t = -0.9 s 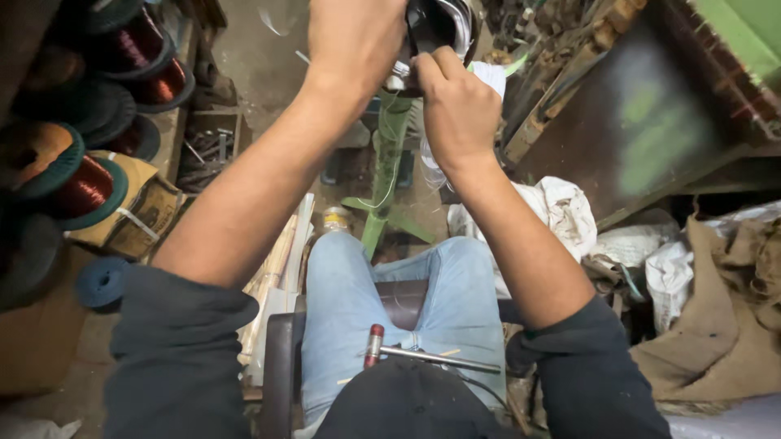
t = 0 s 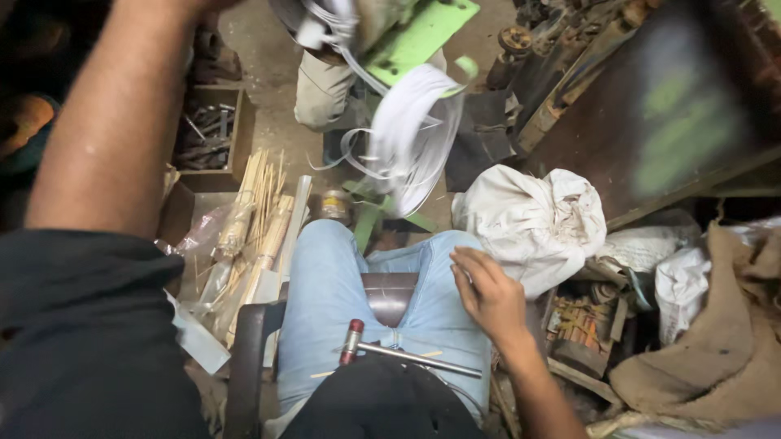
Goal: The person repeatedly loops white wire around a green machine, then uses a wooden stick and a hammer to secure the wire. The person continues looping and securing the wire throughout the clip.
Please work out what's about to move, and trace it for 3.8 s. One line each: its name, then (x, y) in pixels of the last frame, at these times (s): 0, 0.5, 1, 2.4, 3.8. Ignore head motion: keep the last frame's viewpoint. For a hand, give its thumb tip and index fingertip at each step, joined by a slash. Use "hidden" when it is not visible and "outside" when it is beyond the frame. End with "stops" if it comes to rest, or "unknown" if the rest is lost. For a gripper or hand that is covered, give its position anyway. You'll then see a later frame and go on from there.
motor stator on green swivel mount: hidden hidden (424, 29) (392, 15) outside
right hand: (453, 267)/(453, 252) (473, 137)/(481, 107) (450, 61)/(457, 17) (398, 57)/(415, 24) (411, 42)/(413, 10)

